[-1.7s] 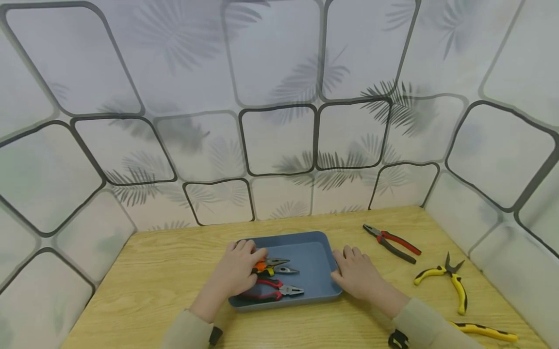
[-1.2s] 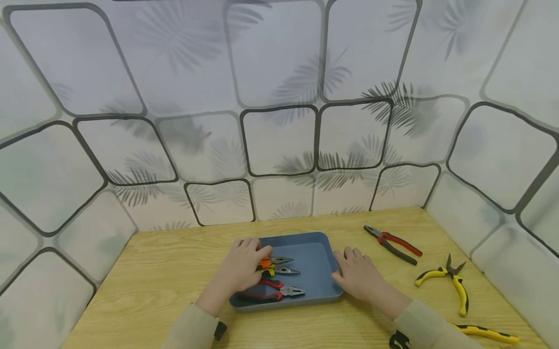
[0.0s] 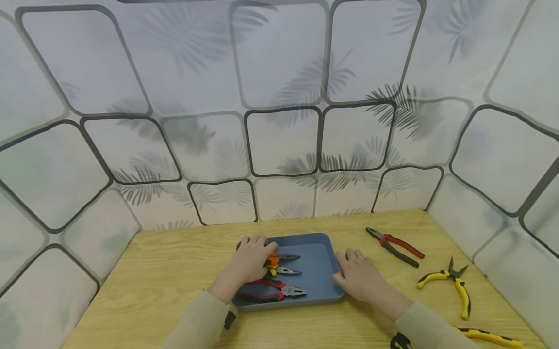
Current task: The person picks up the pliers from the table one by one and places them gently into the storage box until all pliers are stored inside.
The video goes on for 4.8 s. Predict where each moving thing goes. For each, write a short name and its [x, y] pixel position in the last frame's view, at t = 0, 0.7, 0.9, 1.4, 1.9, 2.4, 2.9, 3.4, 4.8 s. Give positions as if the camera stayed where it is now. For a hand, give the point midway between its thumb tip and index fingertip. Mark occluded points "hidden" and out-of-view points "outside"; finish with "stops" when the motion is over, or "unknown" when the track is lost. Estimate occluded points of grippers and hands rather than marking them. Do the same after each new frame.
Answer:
left hand: [272, 258] [269, 254] [266, 254] [257, 252] [249, 252] [243, 251] [238, 252] [236, 254] [237, 263]

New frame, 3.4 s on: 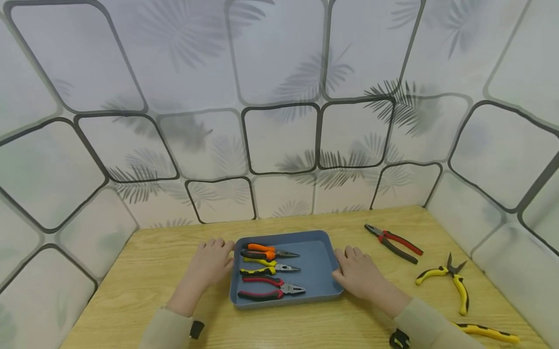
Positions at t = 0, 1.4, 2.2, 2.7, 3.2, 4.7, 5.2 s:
left hand: [235, 253] [236, 261] stops

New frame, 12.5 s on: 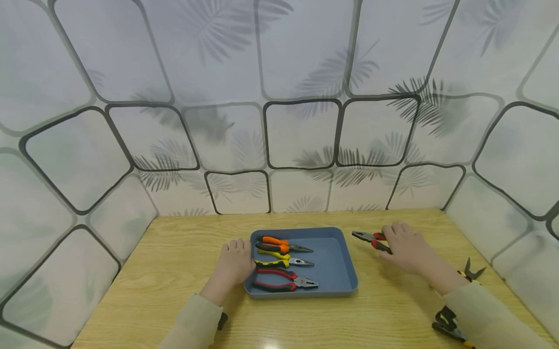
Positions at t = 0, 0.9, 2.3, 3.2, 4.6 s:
red and black pliers: [383, 242] [371, 246] [349, 252] [336, 258] [324, 268]
right hand: [379, 243] [370, 249] [351, 255] [336, 259] [324, 270]

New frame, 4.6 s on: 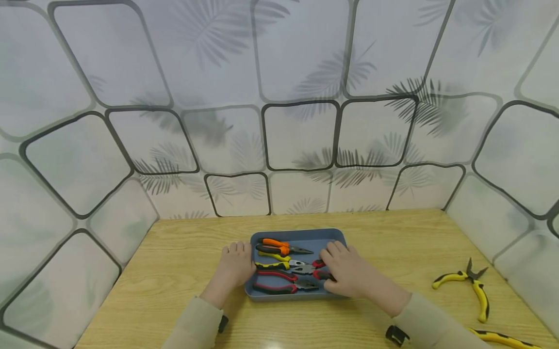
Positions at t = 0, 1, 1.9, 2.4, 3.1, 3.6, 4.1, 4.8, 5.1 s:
red and black pliers: [324, 269] [315, 275] stops
right hand: [325, 272] [317, 277] [316, 268] [320, 268] [329, 269] [336, 268] [345, 269] [356, 269] [362, 269]

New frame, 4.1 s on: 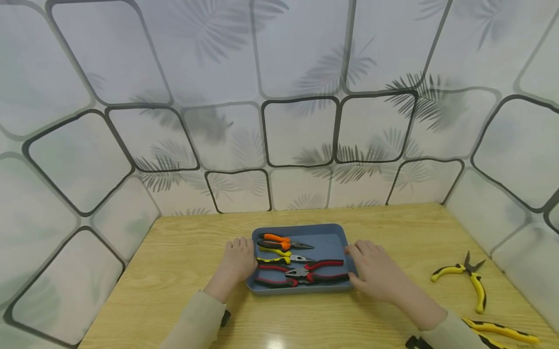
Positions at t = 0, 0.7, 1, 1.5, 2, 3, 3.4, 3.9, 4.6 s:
right hand: [345, 264] [356, 264] [362, 264] [371, 263] [382, 265] [407, 270] [416, 271] [426, 278] [444, 288]

